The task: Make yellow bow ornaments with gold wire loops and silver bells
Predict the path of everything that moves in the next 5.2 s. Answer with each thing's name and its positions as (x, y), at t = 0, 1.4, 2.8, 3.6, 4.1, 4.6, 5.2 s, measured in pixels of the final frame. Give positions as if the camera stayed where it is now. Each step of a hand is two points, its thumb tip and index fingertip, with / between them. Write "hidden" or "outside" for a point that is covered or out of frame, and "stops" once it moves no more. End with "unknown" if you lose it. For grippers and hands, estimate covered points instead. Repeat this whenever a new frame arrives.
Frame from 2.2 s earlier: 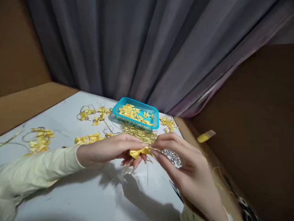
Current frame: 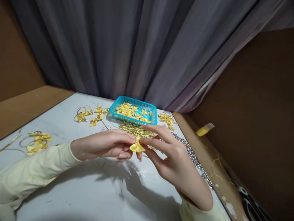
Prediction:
yellow ribbon bow with gold loop and silver bell: (137, 146) (136, 162) (136, 160) (136, 162) stops
left hand: (139, 141)/(141, 157) (138, 162)/(138, 168) (135, 160)/(137, 165) (138, 159)/(133, 169) (137, 157)/(135, 169) (135, 160)/(138, 162) (137, 162)/(135, 166)
right hand: (146, 146)/(137, 146) (141, 160)/(139, 161) (138, 164)/(138, 160) (142, 160)/(140, 164) (140, 162)/(139, 161) (143, 167)/(135, 162) (142, 164)/(138, 161)

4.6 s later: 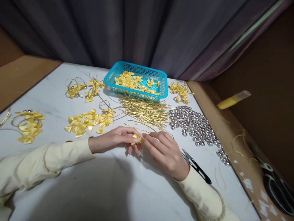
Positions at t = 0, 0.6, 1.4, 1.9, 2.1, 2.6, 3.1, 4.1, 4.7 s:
yellow ribbon bow with gold loop and silver bell: (138, 139) (138, 141) (137, 141) (136, 142) (137, 142) (137, 145) (137, 146) (138, 148) (138, 149)
left hand: (139, 140)/(143, 142) (141, 142)/(139, 146) (141, 143)/(137, 147) (140, 145)/(137, 148) (141, 145)/(137, 148) (137, 147)/(137, 148) (136, 148)/(137, 148) (136, 151)/(138, 150) (135, 151)/(139, 149)
right hand: (149, 148)/(139, 142) (148, 144)/(142, 141) (145, 144)/(140, 142) (144, 143)/(139, 145) (144, 144)/(139, 145) (145, 146)/(141, 145) (145, 149)/(141, 147) (145, 154)/(155, 163) (143, 158)/(150, 167)

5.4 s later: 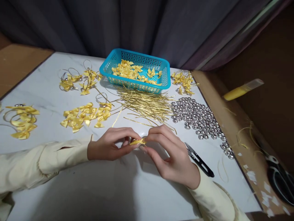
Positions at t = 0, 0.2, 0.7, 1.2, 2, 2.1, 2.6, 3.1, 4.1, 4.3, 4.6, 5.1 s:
left hand: (136, 145)/(141, 143) (139, 144)/(141, 142) (142, 142)/(141, 144) (140, 144)/(142, 145) (144, 140)/(140, 145) (144, 140)/(140, 145) (144, 141)/(139, 147) (144, 145)/(137, 148) (146, 147)/(138, 154) (145, 146)/(137, 153) (141, 151)/(140, 152) (139, 147)/(139, 150)
right hand: (147, 147)/(144, 143) (149, 145)/(146, 144) (154, 143)/(149, 146) (155, 144)/(149, 146) (154, 143)/(149, 140) (154, 144)/(147, 141) (153, 143)/(145, 139) (150, 143)/(143, 145) (150, 145)/(146, 150) (150, 144)/(145, 149) (152, 148)/(146, 150) (156, 146)/(146, 146)

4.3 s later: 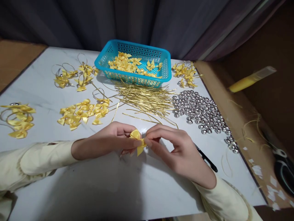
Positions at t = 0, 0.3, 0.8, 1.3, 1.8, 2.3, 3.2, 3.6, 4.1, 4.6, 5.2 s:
yellow ribbon bow with gold loop and silver bell: (139, 141) (139, 142) (138, 140) (138, 139) (137, 137) (137, 135) (138, 133) (138, 133) (139, 132) (138, 131) (137, 129)
left hand: (144, 142)/(136, 150) (140, 148)/(139, 149) (138, 144)/(138, 147) (137, 142)/(137, 144) (134, 139)/(136, 142) (135, 138)/(135, 141) (137, 137)/(136, 141) (133, 138)/(130, 141) (134, 136)/(126, 138) (134, 136)/(126, 139) (132, 133)/(126, 136)
right hand: (149, 140)/(145, 146) (151, 145)/(145, 147) (156, 143)/(145, 143) (154, 143)/(143, 144) (151, 139)/(141, 142) (146, 140)/(139, 145) (148, 136)/(141, 139) (143, 135)/(143, 141) (147, 140)/(144, 143) (147, 137)/(144, 142) (144, 136)/(143, 140)

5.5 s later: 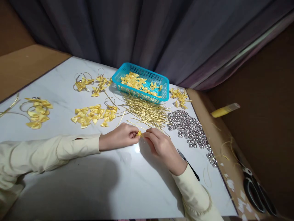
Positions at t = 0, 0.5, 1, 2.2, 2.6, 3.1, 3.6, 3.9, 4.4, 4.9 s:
left hand: (137, 136)/(129, 138) (137, 138)/(130, 139) (138, 137)/(134, 142) (139, 138)/(137, 140) (138, 135)/(134, 140) (138, 137)/(136, 142) (139, 137)/(137, 141) (141, 140)/(134, 144) (139, 131)/(131, 135) (139, 138)/(138, 140)
right hand: (148, 138)/(142, 137) (144, 139)/(143, 143) (145, 139)/(142, 142) (144, 140)/(142, 142) (144, 141)/(143, 139) (145, 138)/(141, 141) (141, 141)/(144, 141) (142, 141)/(143, 143) (142, 143)/(145, 147) (142, 139)/(143, 143)

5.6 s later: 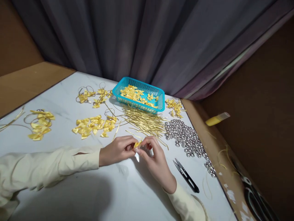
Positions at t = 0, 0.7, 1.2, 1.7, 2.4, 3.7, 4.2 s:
right hand: (138, 148)/(142, 148) (141, 148)/(144, 153) (138, 150)/(141, 156) (141, 145)/(140, 145) (141, 147)/(141, 149) (153, 149)/(144, 152) (153, 149)/(145, 154)

